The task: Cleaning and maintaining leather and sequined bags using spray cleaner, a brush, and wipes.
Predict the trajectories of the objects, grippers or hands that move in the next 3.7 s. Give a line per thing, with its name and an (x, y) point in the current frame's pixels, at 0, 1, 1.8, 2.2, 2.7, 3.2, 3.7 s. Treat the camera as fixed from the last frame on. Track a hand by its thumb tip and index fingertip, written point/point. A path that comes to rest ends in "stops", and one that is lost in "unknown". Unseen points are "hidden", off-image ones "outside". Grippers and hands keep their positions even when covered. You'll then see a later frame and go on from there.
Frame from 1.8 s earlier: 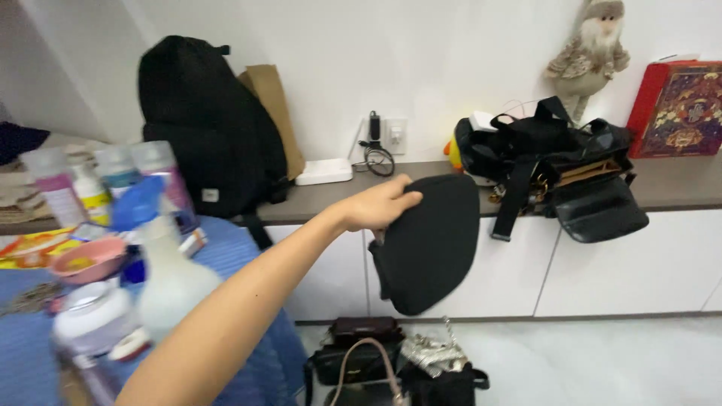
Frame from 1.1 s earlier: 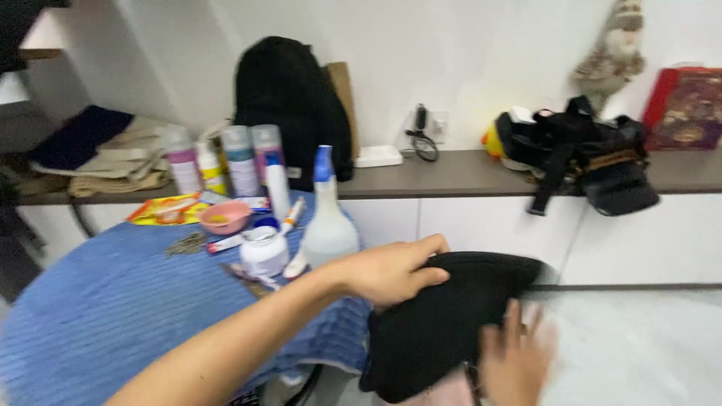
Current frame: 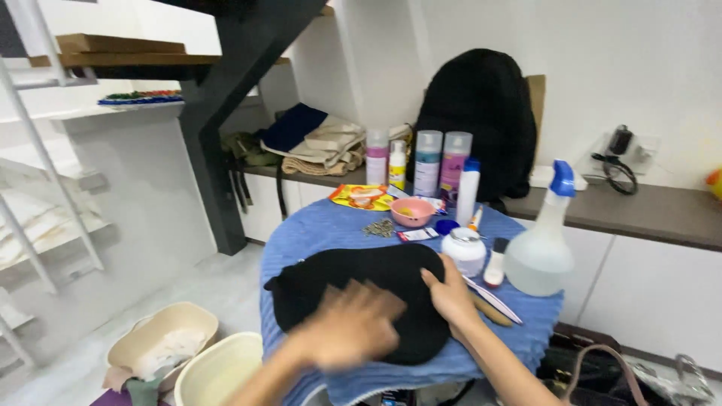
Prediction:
black zippered pouch: (361, 295) (311, 235) (317, 278) (334, 282) (320, 280) (306, 295) (335, 273)
left hand: (388, 315)/(392, 304) (260, 240)/(274, 229) (302, 269)/(306, 262) (314, 271)/(317, 267) (231, 262)/(247, 260) (225, 262)/(225, 252) (251, 288)/(274, 265)
right hand: (422, 265)/(428, 251) (284, 270)/(282, 227) (328, 249)/(347, 254) (356, 257)/(371, 266) (409, 254)/(416, 269) (413, 251)/(413, 269) (415, 266)/(420, 265)

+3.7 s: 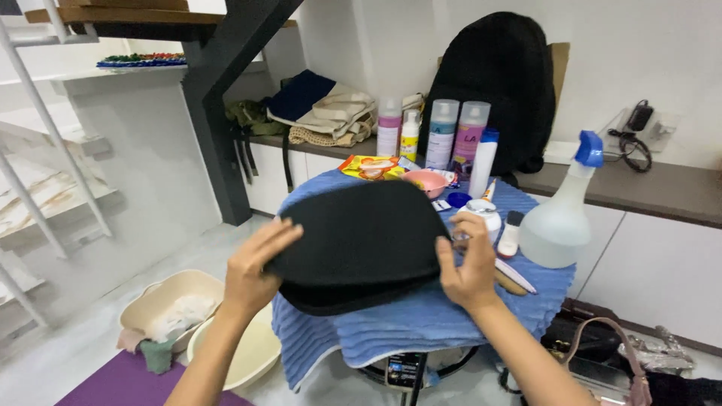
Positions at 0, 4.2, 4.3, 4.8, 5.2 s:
black zippered pouch: (361, 242) (376, 283) stops
white wipe: hidden (185, 295) (189, 303) (211, 344) (227, 375)
left hand: (275, 255)/(300, 233) (172, 275)/(184, 284) (197, 284)/(195, 296) (227, 287)/(231, 298) (239, 341)/(238, 343)

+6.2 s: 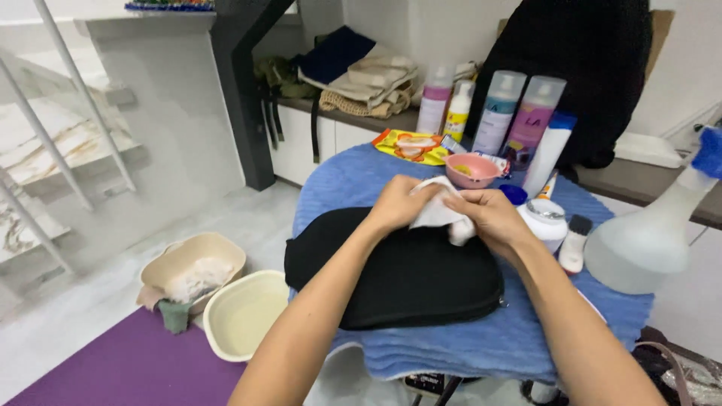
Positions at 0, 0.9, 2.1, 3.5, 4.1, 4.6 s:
white wipe: (442, 209) (427, 210) (423, 190) (420, 190) (400, 181) (432, 205)
translucent spray bottle with blue trigger: (649, 231) (649, 231) (631, 280) (599, 295) (664, 235) (655, 231)
left hand: (440, 189)/(437, 199) (419, 172)/(410, 180) (402, 164)/(416, 159) (393, 153)/(426, 156) (384, 157)/(397, 148) (442, 190)/(437, 172)
right hand: (445, 200)/(440, 196) (466, 190)/(469, 181) (557, 166)/(560, 194) (530, 189)/(528, 194) (701, 139)/(699, 148) (585, 201)/(602, 190)

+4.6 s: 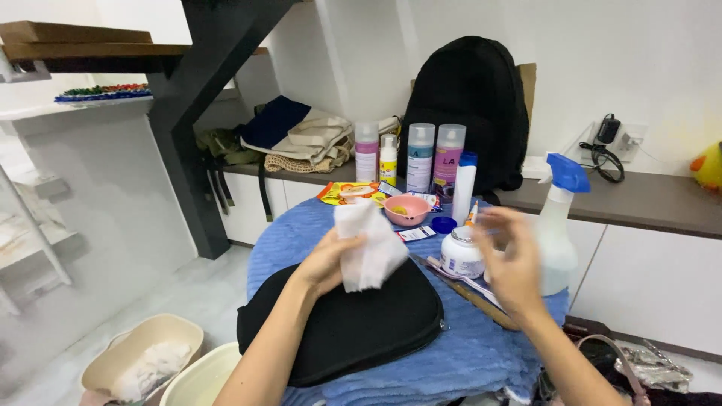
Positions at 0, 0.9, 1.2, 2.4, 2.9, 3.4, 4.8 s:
white wipe: (368, 246) (366, 297) (413, 233) (335, 271) (356, 254) (369, 290) (371, 281)
left hand: (372, 232)/(368, 216) (370, 256)/(360, 261) (337, 239)/(332, 224) (316, 259)/(332, 246) (301, 259)/(299, 265) (300, 261)/(300, 268) (296, 268)/(298, 266)
right hand: (479, 223)/(492, 212) (375, 264)/(355, 259) (416, 233)/(400, 219) (318, 320)/(334, 277) (329, 290)/(357, 258) (363, 329)/(365, 289) (363, 321)/(370, 292)

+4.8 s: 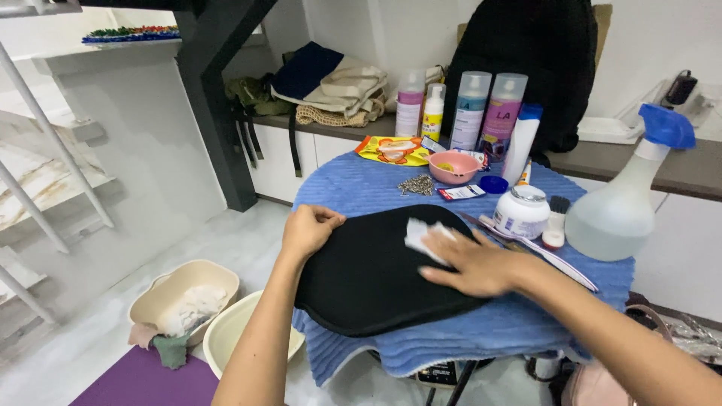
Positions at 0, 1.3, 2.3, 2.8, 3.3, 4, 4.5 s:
white wipe: (424, 237) (438, 251) (408, 212) (438, 227) (411, 211) (343, 224) (426, 244)
left hand: (342, 221)/(342, 220) (341, 220)/(342, 223) (337, 220)/(339, 219) (340, 223)/(338, 222) (339, 221)/(338, 221) (324, 231)/(336, 218) (311, 241)/(293, 262)
right hand: (418, 276)/(420, 248) (439, 287)/(426, 256) (381, 252)/(398, 220) (423, 260)/(433, 234) (377, 236)/(399, 213) (319, 274)/(338, 228) (423, 276)/(414, 243)

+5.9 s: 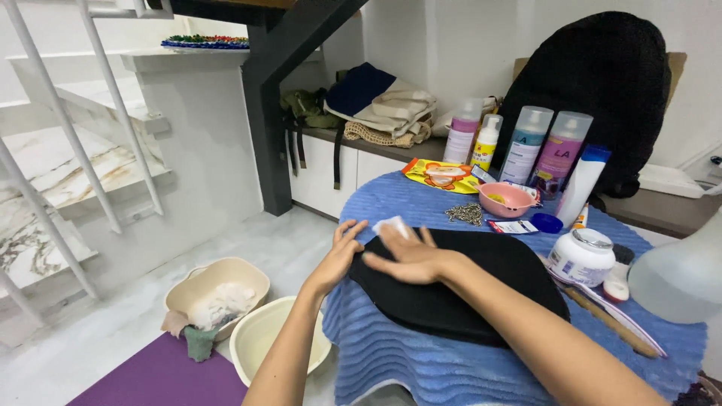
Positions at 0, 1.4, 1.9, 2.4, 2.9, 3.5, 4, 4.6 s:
white wipe: (390, 229) (380, 276) (370, 260) (455, 324) (371, 282) (498, 302) (453, 296) (508, 241)
right hand: (366, 260)/(379, 234) (389, 342)/(369, 286) (363, 320)/(358, 266) (467, 387)/(431, 323) (361, 354)/(355, 281) (455, 380)/(478, 297) (427, 368)/(428, 293) (469, 272)/(491, 248)

